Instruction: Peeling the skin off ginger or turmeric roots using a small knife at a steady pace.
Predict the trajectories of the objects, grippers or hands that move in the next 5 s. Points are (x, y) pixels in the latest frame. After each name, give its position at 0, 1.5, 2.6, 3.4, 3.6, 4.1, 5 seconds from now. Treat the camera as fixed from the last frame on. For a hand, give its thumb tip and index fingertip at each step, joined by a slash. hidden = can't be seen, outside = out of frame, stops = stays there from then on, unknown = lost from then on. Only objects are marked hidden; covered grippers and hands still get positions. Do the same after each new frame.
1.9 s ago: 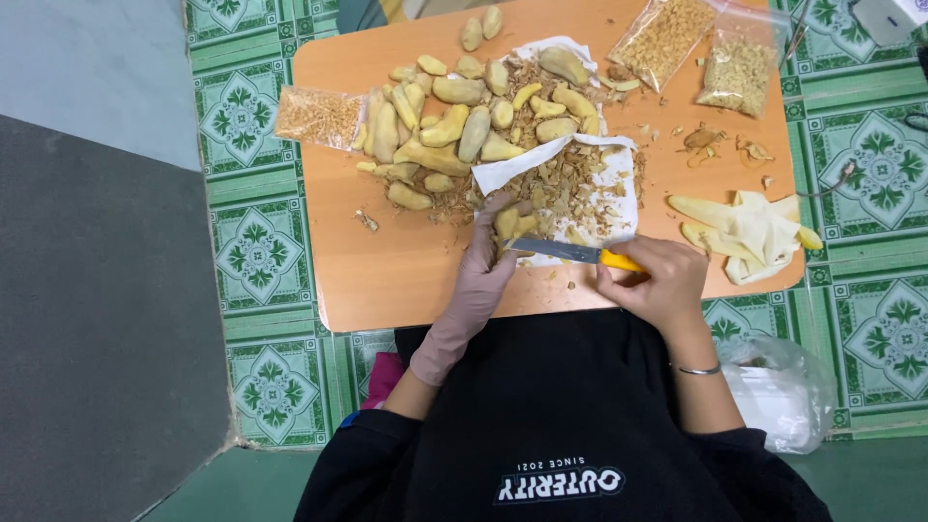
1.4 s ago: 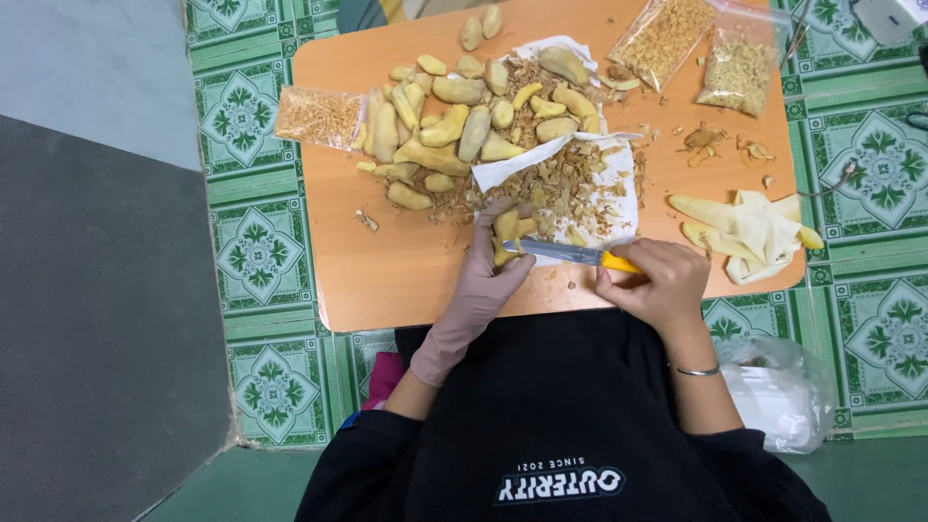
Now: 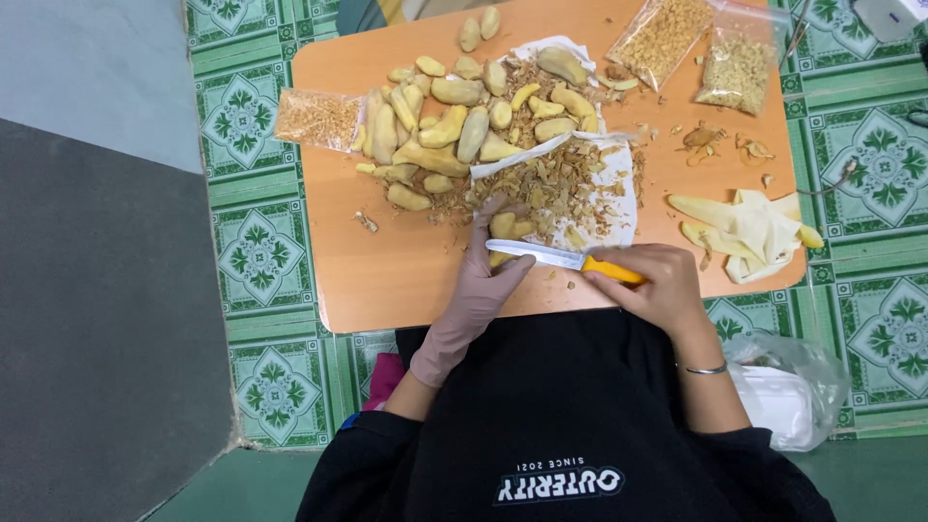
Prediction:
small knife with yellow handle: (568, 260) (573, 256) (574, 255) (582, 239) (572, 258) (576, 252) (581, 260)
left hand: (531, 255)/(501, 194) (532, 250)/(501, 201) (533, 249)/(508, 222) (526, 251)/(501, 208) (537, 257)/(508, 202) (532, 252)/(513, 214) (532, 256)/(510, 203)

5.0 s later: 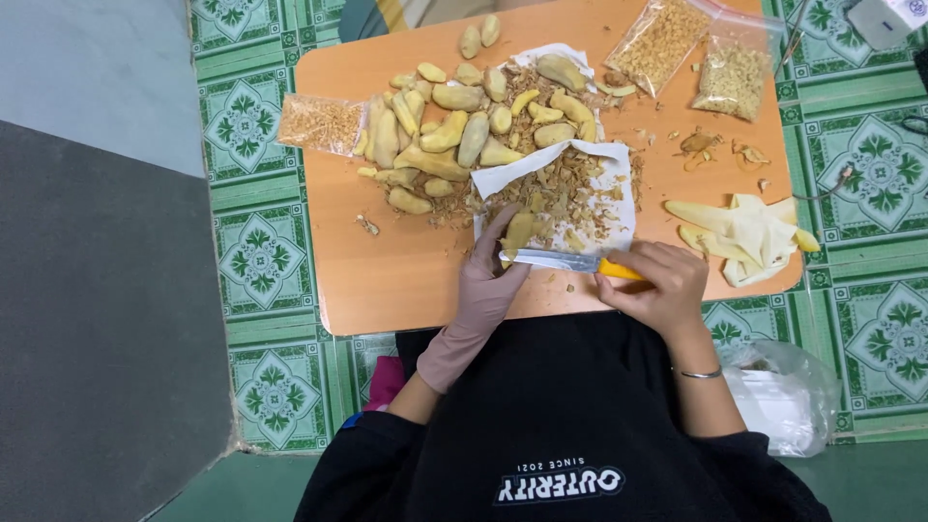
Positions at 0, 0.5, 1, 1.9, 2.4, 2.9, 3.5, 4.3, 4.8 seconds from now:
left hand: (533, 258)/(511, 206) (529, 253)/(509, 204) (526, 258)/(505, 196) (539, 257)/(515, 204) (537, 256)/(518, 205) (549, 255)/(525, 215) (542, 258)/(520, 208) (539, 270)/(529, 211) (542, 262)/(536, 217)

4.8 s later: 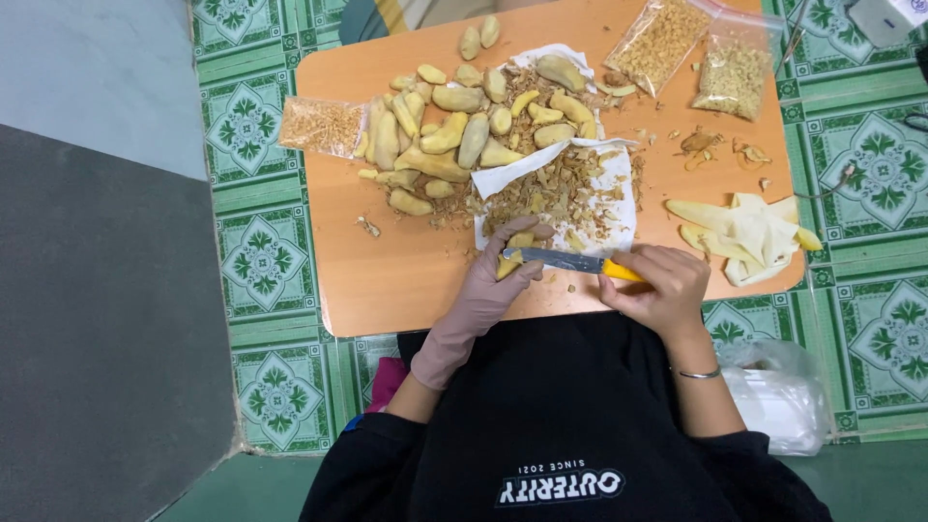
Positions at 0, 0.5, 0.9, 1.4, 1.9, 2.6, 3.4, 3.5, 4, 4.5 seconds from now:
small knife with yellow handle: (584, 264) (583, 260) (613, 234) (582, 265) stops
left hand: (541, 262)/(534, 217) (540, 256)/(534, 229) (543, 267)/(522, 200) (539, 266)/(508, 192) (540, 260)/(518, 198) (540, 256)/(518, 202) (541, 249)/(521, 207) (536, 246)/(526, 215) (550, 263)/(523, 205) (545, 261)/(521, 202)
right hand: (599, 269)/(618, 261) (598, 267)/(617, 258) (619, 252)/(630, 246) (597, 271)/(618, 265) stops

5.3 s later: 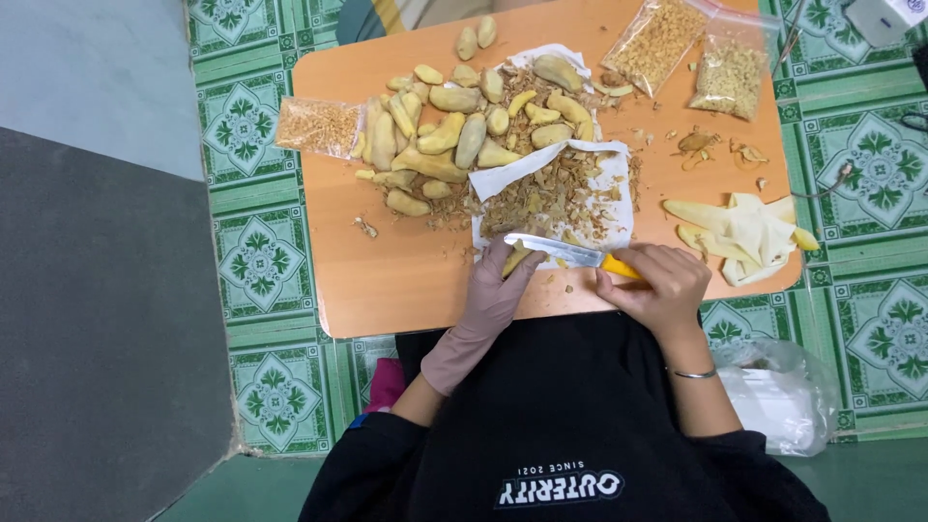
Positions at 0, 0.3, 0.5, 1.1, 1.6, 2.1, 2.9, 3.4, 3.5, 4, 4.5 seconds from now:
small knife with yellow handle: (584, 255) (590, 253) (584, 258) (583, 258) (583, 258) (527, 244) (533, 247) (545, 261) (545, 261) (552, 252) (575, 234)
knobbly piece of ginger root: (516, 255) (512, 251) (514, 247) (509, 255) (506, 256) (508, 256) (502, 256) (498, 245) (498, 245) (518, 260) (508, 243)
left hand: (543, 259)/(530, 230) (549, 260)/(522, 212) (549, 261)/(524, 208) (547, 257)/(528, 222) (548, 256)/(526, 221) (546, 258)/(530, 221) (528, 251)/(519, 216) (533, 257)/(509, 211) (529, 255)/(507, 212) (545, 264)/(534, 225) (523, 252)/(513, 207)
right hand: (597, 265)/(618, 257) (602, 263)/(621, 254) (598, 268)/(616, 259) (598, 267)/(617, 259) (597, 267)/(615, 258) (548, 258)/(564, 246) (549, 262)/(567, 251) (559, 274)/(576, 266) (560, 272)/(579, 265) (563, 265)/(580, 259) (587, 251)/(595, 245)

